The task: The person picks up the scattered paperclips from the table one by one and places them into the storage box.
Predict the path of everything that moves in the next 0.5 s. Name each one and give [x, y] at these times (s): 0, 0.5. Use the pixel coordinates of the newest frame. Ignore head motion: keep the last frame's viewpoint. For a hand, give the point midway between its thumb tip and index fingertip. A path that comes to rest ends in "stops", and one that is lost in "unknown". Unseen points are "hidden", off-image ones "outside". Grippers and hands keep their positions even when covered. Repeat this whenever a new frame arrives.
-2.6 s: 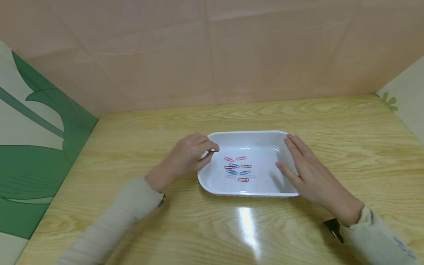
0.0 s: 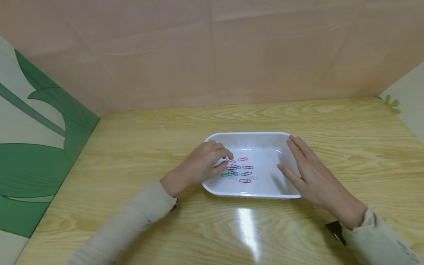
left hand: [238, 162] [223, 150]

